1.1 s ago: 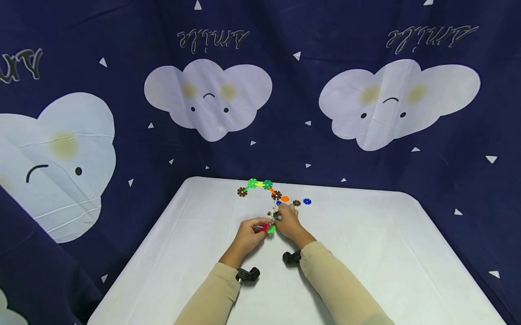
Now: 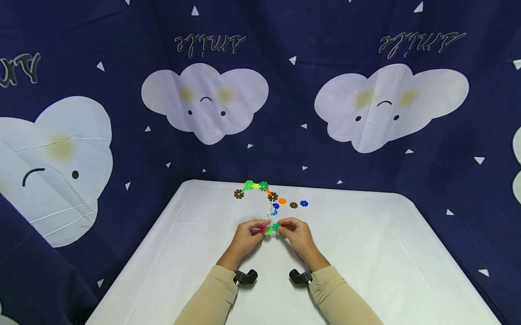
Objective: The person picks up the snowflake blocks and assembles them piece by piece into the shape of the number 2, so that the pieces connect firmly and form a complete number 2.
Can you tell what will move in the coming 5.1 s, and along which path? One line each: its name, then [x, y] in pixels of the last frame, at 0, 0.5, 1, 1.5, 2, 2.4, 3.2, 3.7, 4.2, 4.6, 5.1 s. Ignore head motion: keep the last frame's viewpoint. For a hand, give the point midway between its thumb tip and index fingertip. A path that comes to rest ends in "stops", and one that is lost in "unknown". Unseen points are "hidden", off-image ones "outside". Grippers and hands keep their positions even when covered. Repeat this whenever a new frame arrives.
light blue snowflake block: [274, 212] [274, 212] [274, 212] [274, 212] [274, 212] [273, 212] [279, 218] [284, 224] [283, 225] [281, 225] [281, 229]
right hand: [278, 227] [278, 229] [278, 230] [282, 226] [280, 224] [274, 216] [276, 220] [283, 226] [284, 223] [283, 224] [282, 227]

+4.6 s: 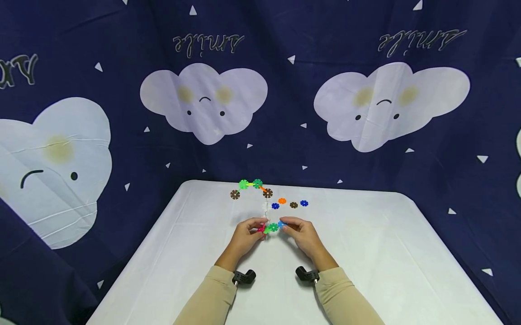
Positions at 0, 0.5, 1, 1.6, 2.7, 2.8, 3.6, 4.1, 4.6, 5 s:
multicolored snowflake block assembly: [266, 207] [270, 210] [276, 214] [273, 212] [265, 206] [265, 206] [266, 206] [267, 207] stops
dark blue snowflake block: [275, 206] [275, 206] [275, 206] [275, 206] [274, 206] [275, 209] [283, 220] [286, 223] stops
right hand: [283, 224] [282, 227] [282, 231] [283, 228] [275, 213] [276, 214] [285, 215] [287, 221] stops

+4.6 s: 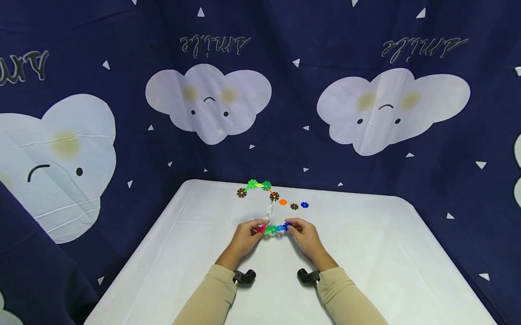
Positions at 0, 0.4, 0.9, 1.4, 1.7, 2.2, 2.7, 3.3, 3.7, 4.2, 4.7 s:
orange snowflake block: [282, 202] [282, 202] [282, 202] [282, 202] [282, 202] [282, 202] [282, 202] [281, 204] [281, 208] [275, 208] [280, 216]
right hand: [287, 224] [288, 226] [287, 228] [287, 231] [287, 229] [293, 215] [285, 210] [282, 208] [283, 212] [277, 214] [278, 217]

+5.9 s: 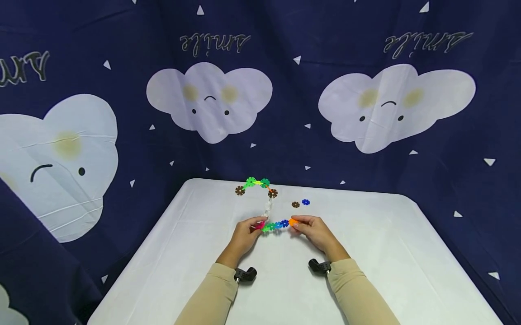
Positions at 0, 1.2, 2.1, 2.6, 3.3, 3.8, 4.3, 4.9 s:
orange snowflake block: [293, 222] [293, 226] [293, 222] [285, 211] [287, 220] [285, 225] stops
brown snowflake block: [296, 204] [296, 204] [296, 204] [296, 204] [295, 204] [299, 210] [300, 214] [297, 223]
right hand: [294, 223] [294, 226] [295, 218] [298, 207] [296, 206] [296, 212] [300, 214] [298, 222]

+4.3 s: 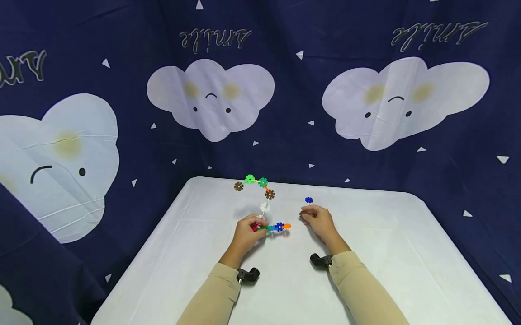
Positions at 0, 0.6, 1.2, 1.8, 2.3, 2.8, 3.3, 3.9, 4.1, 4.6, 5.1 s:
brown snowflake block: [304, 213] [300, 222] [296, 225] stops
right hand: [303, 213] [301, 221] [298, 225] [297, 226] [295, 228] [295, 228] [294, 229] [303, 218] [307, 214] [306, 202] [305, 210]

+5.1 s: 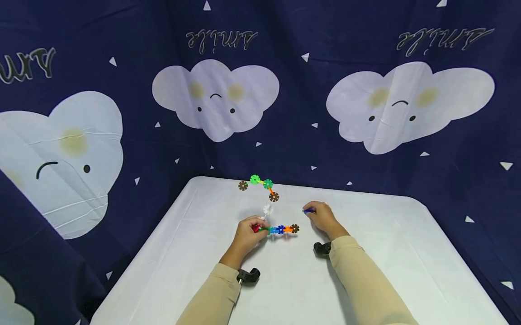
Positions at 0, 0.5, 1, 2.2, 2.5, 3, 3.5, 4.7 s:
multicolored snowflake block assembly: [268, 209] [268, 210] [267, 208] [268, 208] [269, 208] [271, 211] [279, 220] [282, 228]
teal green snowflake block: [269, 230] [269, 230] [268, 229] [270, 228] [270, 229] [272, 232] [274, 241] [276, 244]
light blue snowflake block: [274, 230] [274, 230] [273, 229] [275, 229] [275, 229] [278, 233] [280, 240] [281, 243]
dark blue snowflake block: [281, 229] [281, 229] [281, 228] [281, 228] [282, 228] [284, 233] [286, 240] [287, 244]
orange snowflake block: [288, 229] [288, 229] [287, 228] [288, 228] [288, 229] [291, 232] [294, 239] [296, 244]
brown snowflake block: [295, 228] [295, 228] [295, 227] [295, 228] [296, 228] [298, 231] [300, 240] [302, 246]
dark blue snowflake block: [309, 210] [305, 217] [303, 225] [302, 229] [302, 229] [305, 231] [306, 240] [308, 245]
right hand: [307, 212] [305, 217] [302, 226] [301, 229] [302, 230] [304, 232] [306, 239] [307, 244]

